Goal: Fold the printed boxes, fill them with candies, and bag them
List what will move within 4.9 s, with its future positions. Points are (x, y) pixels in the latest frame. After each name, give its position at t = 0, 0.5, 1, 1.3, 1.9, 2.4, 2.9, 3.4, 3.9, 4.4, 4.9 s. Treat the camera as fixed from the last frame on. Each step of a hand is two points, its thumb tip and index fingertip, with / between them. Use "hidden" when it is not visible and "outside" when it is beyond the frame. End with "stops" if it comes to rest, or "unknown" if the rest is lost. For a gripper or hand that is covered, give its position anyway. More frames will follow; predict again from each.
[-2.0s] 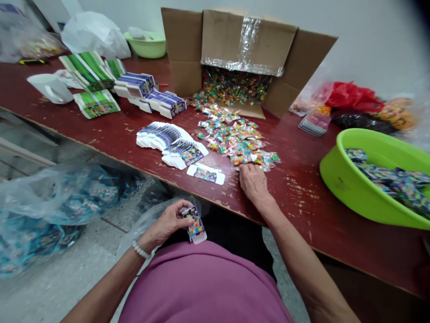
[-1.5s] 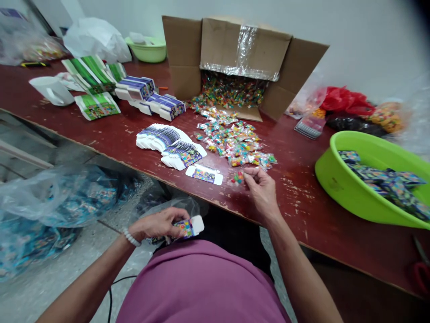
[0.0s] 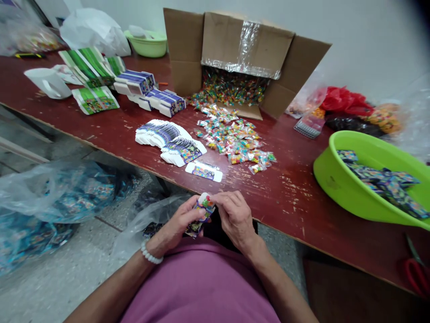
purple printed candy box: (200, 216) (197, 220) (198, 219) (194, 217) (193, 217) (192, 216) (174, 210) hidden hidden hidden hidden
purple printed candy box: (204, 171) (204, 171) (204, 171) (204, 171) (204, 171) (204, 171) (204, 171) (196, 191) (183, 217) (191, 208) (183, 198)
left hand: (206, 209)/(211, 204) (206, 202)/(212, 206) (206, 204)/(209, 205) (200, 199)/(204, 198) (195, 188)/(209, 193) (194, 187)/(208, 199) (175, 195)/(183, 193) (162, 192)/(164, 192) (184, 226)/(194, 240) (198, 227)/(199, 228) (193, 213)/(192, 213)
right hand: (219, 203)/(210, 201) (204, 210)/(206, 203) (202, 208)/(209, 208) (206, 203)/(204, 199) (202, 205)/(202, 207) (199, 200)/(201, 205) (193, 200)/(194, 185) (207, 197)/(200, 198) (201, 221)/(189, 223) (196, 206)/(197, 200) (186, 196)/(187, 194)

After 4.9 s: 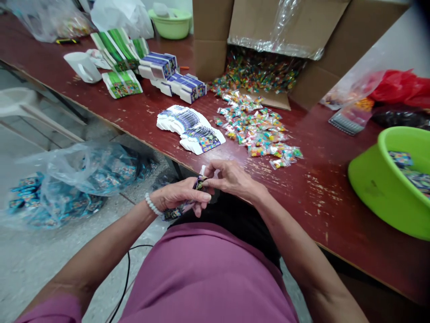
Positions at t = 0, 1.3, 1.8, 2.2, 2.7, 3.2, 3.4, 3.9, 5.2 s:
purple printed candy box: (201, 184) (209, 186) (209, 193) (209, 195) (209, 195) (211, 197) (215, 202) (195, 218) (220, 201)
left hand: (210, 200)/(208, 200) (215, 185)/(199, 163) (211, 185)/(210, 177) (213, 182)/(207, 172) (211, 172)/(225, 180) (213, 174)/(222, 176) (221, 187)/(223, 188) (189, 222)/(198, 215) (221, 211)/(233, 190)
right hand: (203, 183)/(204, 181) (215, 179)/(219, 164) (216, 176)/(216, 179) (218, 177)/(218, 178) (215, 180)/(214, 180) (215, 187)/(210, 185) (244, 171)/(242, 165) (277, 164)/(273, 161) (231, 185)/(228, 189)

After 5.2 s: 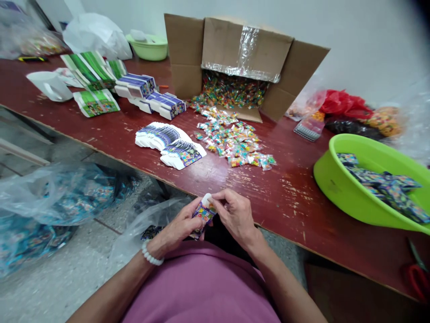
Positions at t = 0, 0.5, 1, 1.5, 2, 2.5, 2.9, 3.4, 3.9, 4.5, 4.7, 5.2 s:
purple printed candy box: (202, 216) (201, 217) (197, 218) (193, 220) (189, 219) (162, 212) hidden hidden hidden hidden hidden hidden
purple printed candy box: (190, 155) (190, 155) (190, 155) (190, 155) (190, 155) (190, 155) (188, 157) (187, 184) (190, 204) (196, 201) (194, 204) (191, 213)
left hand: (205, 226)/(216, 203) (206, 222)/(214, 205) (202, 198)/(209, 203) (195, 192)/(209, 197) (194, 192)/(206, 197) (164, 204)/(168, 202) (158, 201)/(160, 196) (156, 184)/(160, 179) (204, 215)/(207, 212) (196, 201)/(184, 184) (195, 201)/(189, 186) (194, 199)/(191, 190)
right hand: (212, 199)/(209, 203) (208, 205)/(207, 207) (204, 204)/(204, 199) (199, 208)/(199, 208) (195, 206)/(193, 206) (196, 167)/(199, 159) (189, 158)/(203, 153) (201, 169)/(205, 171) (201, 186)/(199, 181) (202, 188)/(205, 179) (201, 189)/(202, 188) (200, 194)/(199, 195)

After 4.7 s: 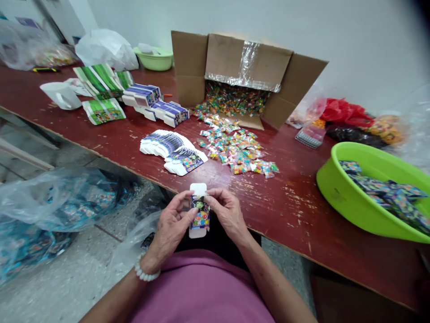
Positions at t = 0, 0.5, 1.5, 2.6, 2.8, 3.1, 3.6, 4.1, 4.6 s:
purple printed candy box: (199, 213) (196, 222) (197, 224) (199, 228) (203, 229) (204, 229) (205, 227) (201, 231) (200, 233)
small clear candy packet: (237, 169) (237, 169) (237, 169) (225, 198) (220, 205) (222, 207) (216, 215) hidden hidden
left hand: (200, 209)/(194, 194) (199, 208)/(195, 198) (200, 200)/(208, 204) (205, 230)/(207, 222) (210, 230)/(212, 220) (211, 231)/(212, 221) (211, 229)/(214, 217) (206, 210)/(213, 218) (205, 212)/(210, 212)
right hand: (206, 198)/(207, 196) (205, 203)/(203, 204) (202, 213)/(197, 207) (232, 191)/(232, 188) (226, 199)/(226, 195) (227, 201)/(227, 197) (222, 209)/(217, 205) (211, 219)/(210, 210) (206, 214)/(205, 208)

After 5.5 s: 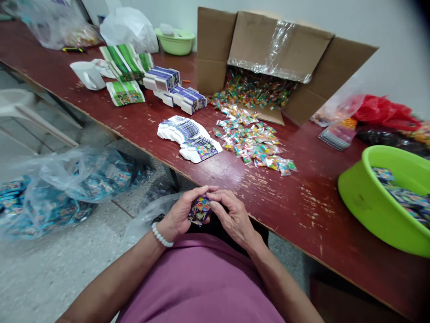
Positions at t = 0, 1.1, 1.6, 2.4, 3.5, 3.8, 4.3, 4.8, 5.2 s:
purple printed candy box: (207, 150) (208, 157) (219, 202) (218, 203) (218, 199) (226, 193) (223, 203) (221, 208) (215, 205)
left hand: (208, 188)/(216, 189) (177, 181)/(176, 175) (222, 196)/(234, 208) (224, 207)/(228, 216) (231, 202)/(225, 204) (229, 195)/(221, 181) (224, 196)/(219, 184) (221, 194)/(215, 180) (213, 183)/(223, 197)
right hand: (209, 205)/(203, 200) (223, 157)/(223, 160) (230, 182)/(226, 185) (222, 192)/(226, 177) (224, 193)/(223, 181) (229, 184)/(227, 187) (228, 185)/(225, 187) (226, 187)/(224, 187) (222, 188)/(220, 192)

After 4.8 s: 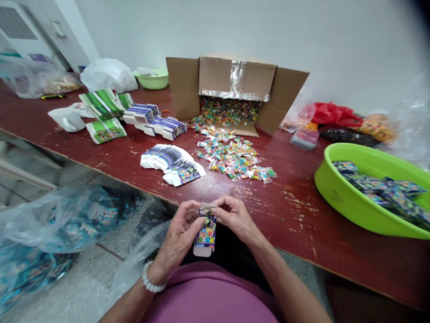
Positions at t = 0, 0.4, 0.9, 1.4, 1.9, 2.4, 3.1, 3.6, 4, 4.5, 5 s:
purple printed candy box: (206, 233) (200, 231) (200, 232) (209, 229) (184, 257) (205, 232) (202, 239) (198, 239) (196, 239) (191, 238) (168, 230)
left hand: (206, 218)/(200, 204) (199, 207)/(212, 219) (202, 206)/(213, 215) (211, 222)/(213, 217) (180, 262)/(186, 252) (210, 239)/(214, 223) (206, 217)/(213, 225) (203, 217)/(210, 218) (197, 207)/(212, 212) (198, 212)/(208, 208) (173, 227)/(173, 223)
right hand: (210, 209)/(209, 209) (207, 211)/(206, 215) (208, 210)/(207, 212) (225, 181)/(225, 176) (234, 179)/(230, 172) (214, 208)/(216, 209) (206, 224)/(209, 210) (204, 221)/(204, 216) (204, 224)/(201, 225) (199, 231)/(194, 226) (198, 175)/(205, 170)

